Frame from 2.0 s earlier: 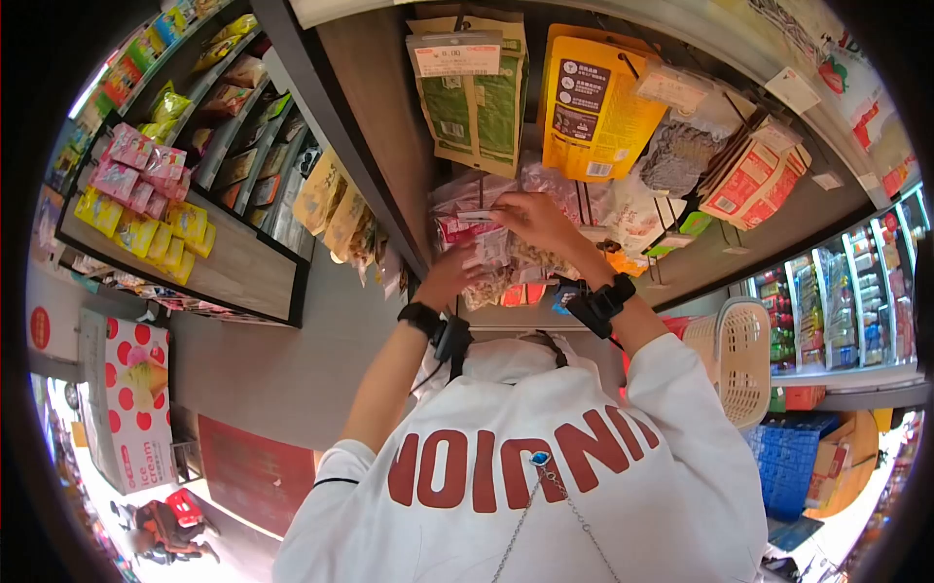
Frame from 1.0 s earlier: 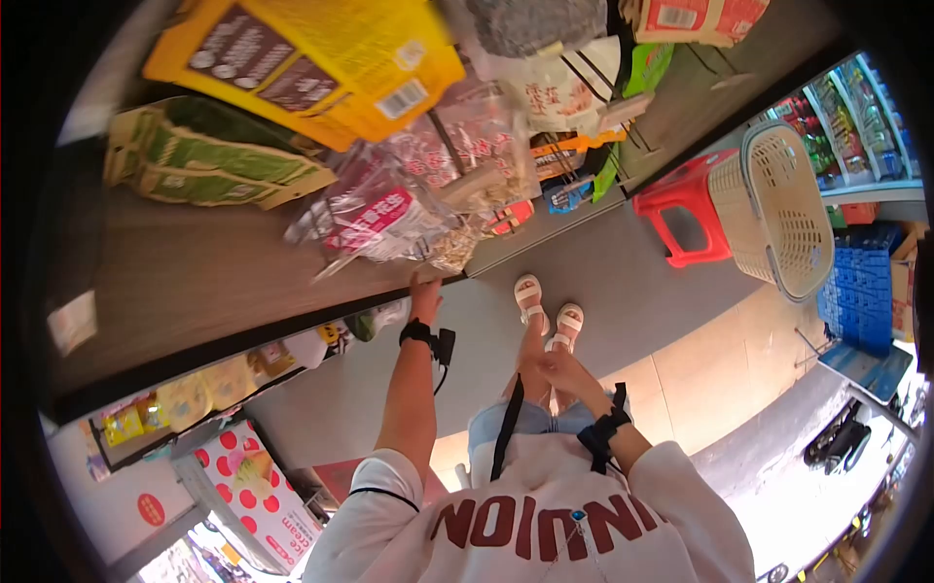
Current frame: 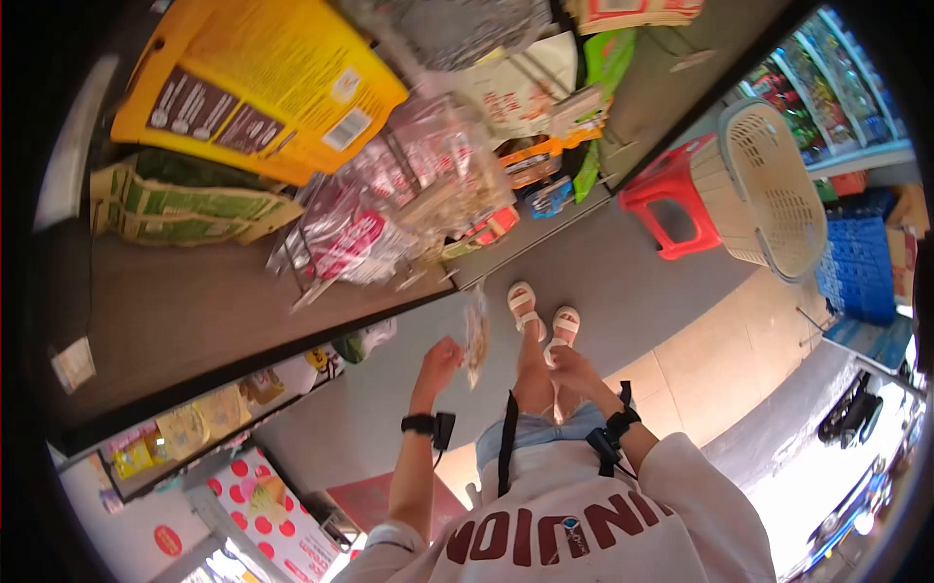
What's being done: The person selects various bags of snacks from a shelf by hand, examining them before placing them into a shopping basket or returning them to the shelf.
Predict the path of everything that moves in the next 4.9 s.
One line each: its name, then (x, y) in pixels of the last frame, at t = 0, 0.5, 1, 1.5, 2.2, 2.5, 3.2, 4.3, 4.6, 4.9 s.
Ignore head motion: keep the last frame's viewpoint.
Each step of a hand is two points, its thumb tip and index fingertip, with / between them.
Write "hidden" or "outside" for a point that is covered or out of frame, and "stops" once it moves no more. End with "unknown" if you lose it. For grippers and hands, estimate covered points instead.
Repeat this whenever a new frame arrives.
clear peanut bag with blue lettering: (476, 335) (565, 333) (763, 246) (747, 200) stops
clear peanut bag with blue lettering: hidden hidden hidden hidden hidden hidden (434, 259) (562, 340) (665, 262) (756, 201)
left hand: (461, 351)/(456, 355) (523, 305)/(533, 304) (611, 288)/(611, 289) (584, 302)/(581, 305) (445, 294)/(426, 292) (417, 285)/(406, 285) (400, 274)/(387, 269) (527, 370)/(540, 365) (644, 259)/(644, 201) (735, 236)/(731, 238)
right hand: (550, 371)/(553, 350) (601, 366)/(591, 335) (789, 263)/(782, 252) (772, 198)/(770, 200) (653, 256)/(640, 248) (516, 346)/(511, 346) (561, 346)/(553, 345) (578, 351)/(564, 312) (699, 285)/(690, 271) (791, 227)/(779, 211)

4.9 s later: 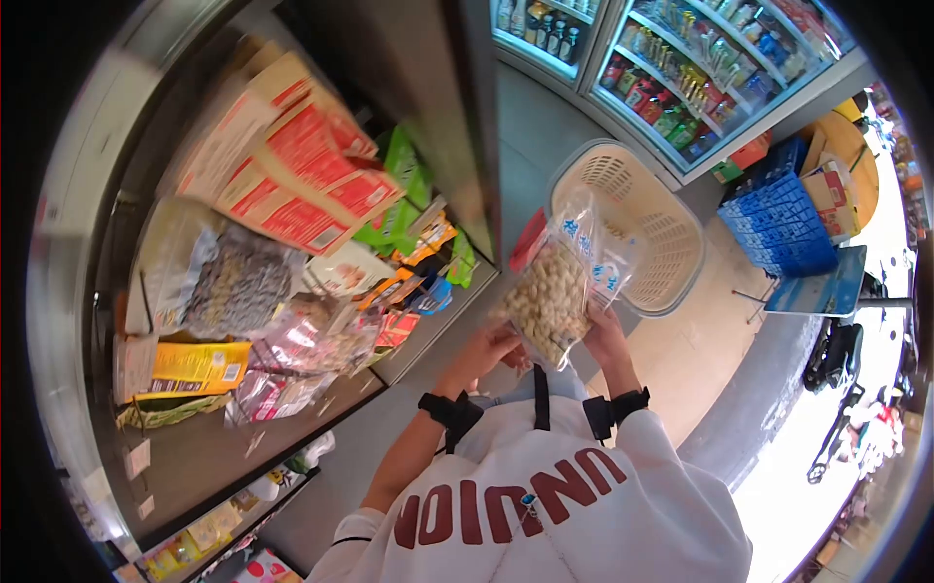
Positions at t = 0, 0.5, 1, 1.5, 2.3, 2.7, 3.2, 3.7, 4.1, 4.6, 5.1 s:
clear peanut bag with blue lettering: (562, 284) (616, 239) (598, 228) (598, 228) (598, 228) (598, 228) (598, 228) (598, 228) (598, 228) (598, 228) hidden
clear peanut bag with blue lettering: hidden hidden hidden hidden hidden hidden (340, 388) (382, 426) (441, 413) (560, 295) (626, 237)
left hand: (518, 343)/(524, 339) (536, 321)/(533, 304) (470, 393)/(461, 379) (397, 423)/(389, 415) (325, 404)/(314, 397) (317, 392)/(321, 388) (332, 410)/(334, 405) (366, 438)/(370, 437) (396, 442)/(397, 442) (510, 308)/(502, 275) (541, 329)/(536, 310)
right hand: (595, 302)/(587, 286) (633, 249)/(631, 245) (623, 246)/(614, 245) (466, 371)/(465, 371) (438, 433)/(438, 431) (451, 435)/(453, 433) (448, 427)/(448, 427) (443, 421)/(445, 417) (457, 416)/(450, 385) (594, 315)/(585, 304) (647, 247)/(639, 241)

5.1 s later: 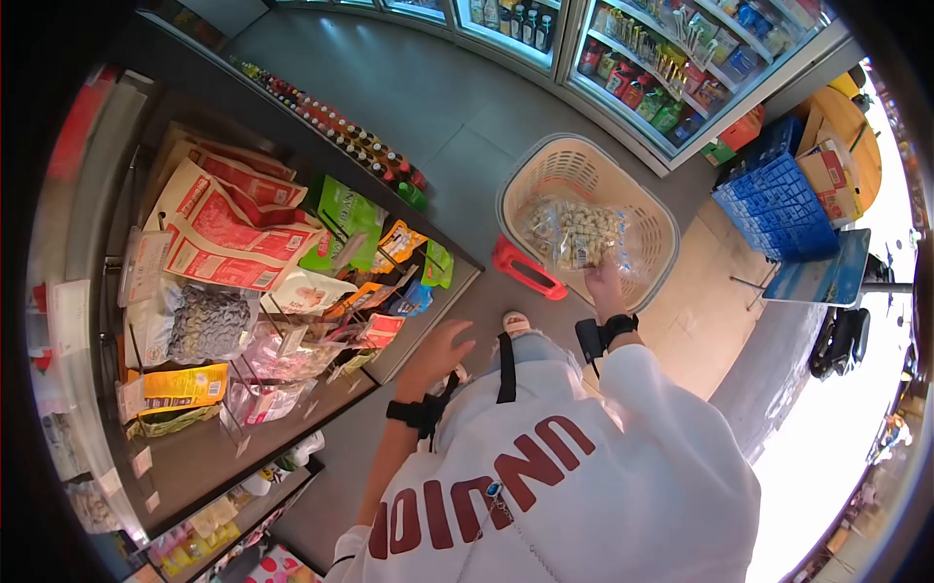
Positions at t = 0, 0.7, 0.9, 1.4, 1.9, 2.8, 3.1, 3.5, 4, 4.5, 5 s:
clear peanut bag with blue lettering: (587, 236) (567, 235) (567, 235) (567, 235) (567, 235) (567, 235) (567, 235) (567, 235) (567, 235) hidden hidden
clear peanut bag with blue lettering: hidden hidden hidden hidden hidden (325, 390) (329, 401) (347, 427) (408, 379) (555, 270) (575, 238)
left hand: (473, 344)/(470, 324) (403, 413)/(397, 403) (381, 427)/(376, 418) (322, 426)/(312, 417) (303, 395)/(298, 387) (312, 410)/(309, 410) (323, 427)/(322, 429) (338, 446)/(333, 448) (340, 397)/(331, 380) (468, 361)/(466, 335) (422, 401)/(412, 380)
right hand: (606, 247)/(598, 241) (515, 301)/(508, 297) (436, 362)/(433, 358) (405, 428)/(404, 422) (430, 426)/(433, 422) (435, 427)/(437, 422) (436, 421)/(438, 415) (425, 416)/(426, 398) (449, 394)/(445, 379) (578, 291)/(574, 280) (599, 261)/(592, 261)

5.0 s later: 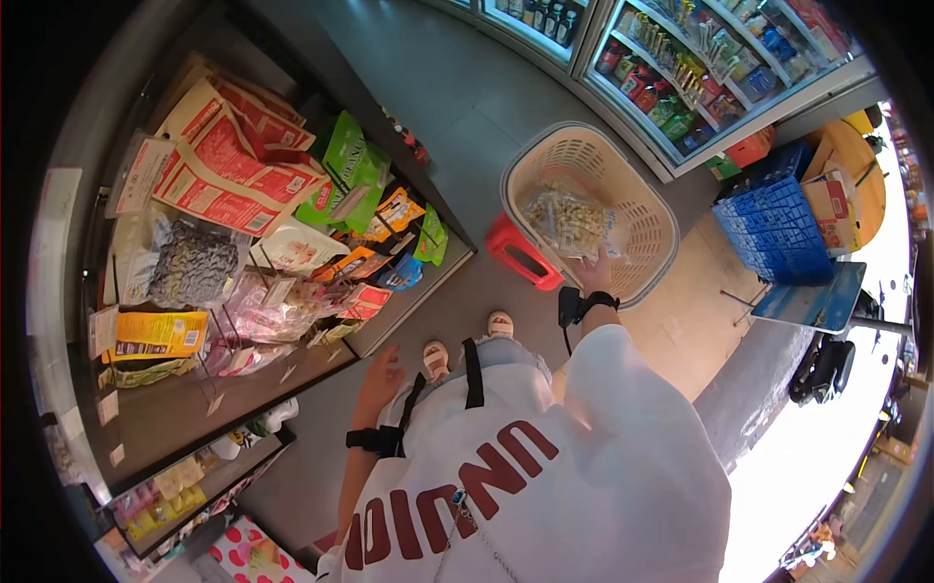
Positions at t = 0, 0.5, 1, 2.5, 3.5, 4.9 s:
red-edged clear snack bag: hidden hidden hidden hidden (340, 347) (597, 225)
left hand: (405, 371)/(397, 349) (373, 390)/(361, 371) (325, 361)/(319, 351) (312, 333)/(309, 330) (324, 362)/(324, 365) (441, 377)/(439, 355)
right hand: (597, 250)/(590, 250) (491, 293)/(486, 285) (429, 366)/(429, 360) (456, 401)/(459, 397) (454, 395)/(458, 391) (584, 249)/(582, 242)

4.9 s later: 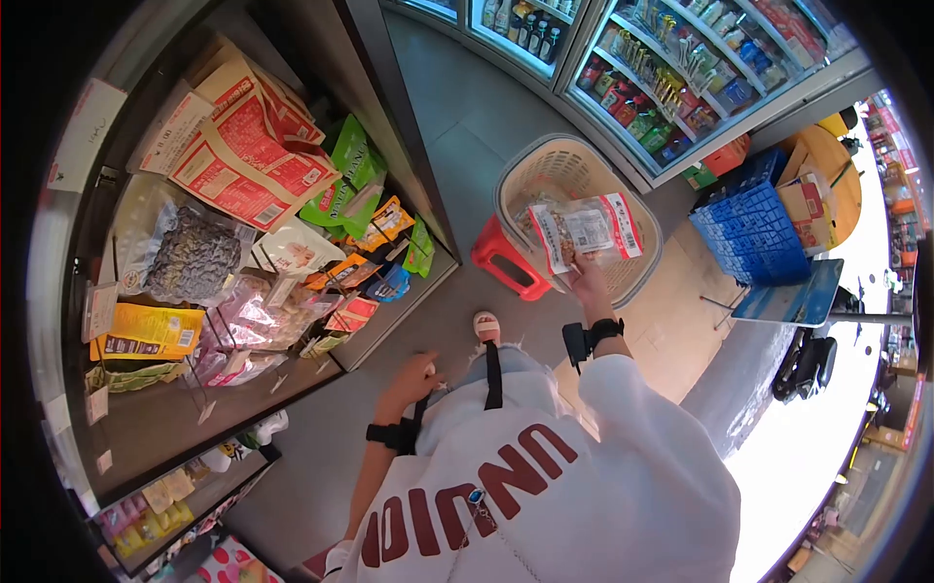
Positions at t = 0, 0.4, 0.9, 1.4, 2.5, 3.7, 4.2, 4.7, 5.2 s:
red-edged clear snack bag: hidden hidden hidden hidden hidden (399, 370) (535, 278) (581, 238) (581, 238)
left hand: (442, 378)/(439, 357) (406, 429)/(398, 418) (338, 387)/(333, 379) (301, 342)/(298, 338) (306, 339)/(304, 337) (361, 381)/(364, 375) (430, 353)/(431, 326) (414, 374)/(409, 354) (353, 387)/(344, 377)
right hand: (575, 252)/(573, 246) (570, 265)/(565, 263) (432, 352)/(431, 350) (447, 388)/(449, 383) (462, 404)/(462, 401) (432, 375)/(425, 348) (544, 301)/(541, 291) (581, 256)/(576, 254) (463, 323)/(457, 320)

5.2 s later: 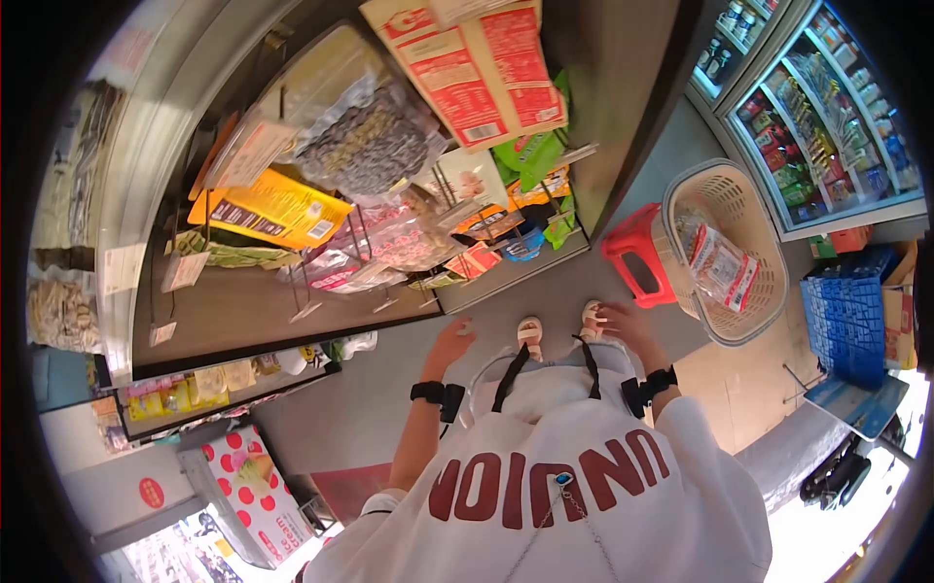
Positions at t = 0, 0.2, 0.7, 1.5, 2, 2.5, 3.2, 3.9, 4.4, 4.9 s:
red-edged clear snack bag: hidden hidden hidden hidden (455, 282) (472, 327) (636, 274) (724, 268) stops
left hand: (475, 334)/(468, 321) (438, 317)/(439, 314) (420, 270)/(420, 264) (428, 277)/(429, 267) (426, 299)/(430, 293) (455, 321)/(461, 324) (539, 244)/(553, 250) (563, 281)/(564, 282) (482, 251)/(475, 242) (478, 241)/(472, 222)
right hand: (611, 310)/(603, 303) (562, 333)/(558, 327) (555, 367)/(554, 362) (559, 380)/(556, 377) (560, 371)/(559, 368) (546, 359)/(559, 335) (647, 313)/(642, 307) (719, 279)/(713, 276) (622, 306)/(619, 301) (646, 316)/(643, 311)

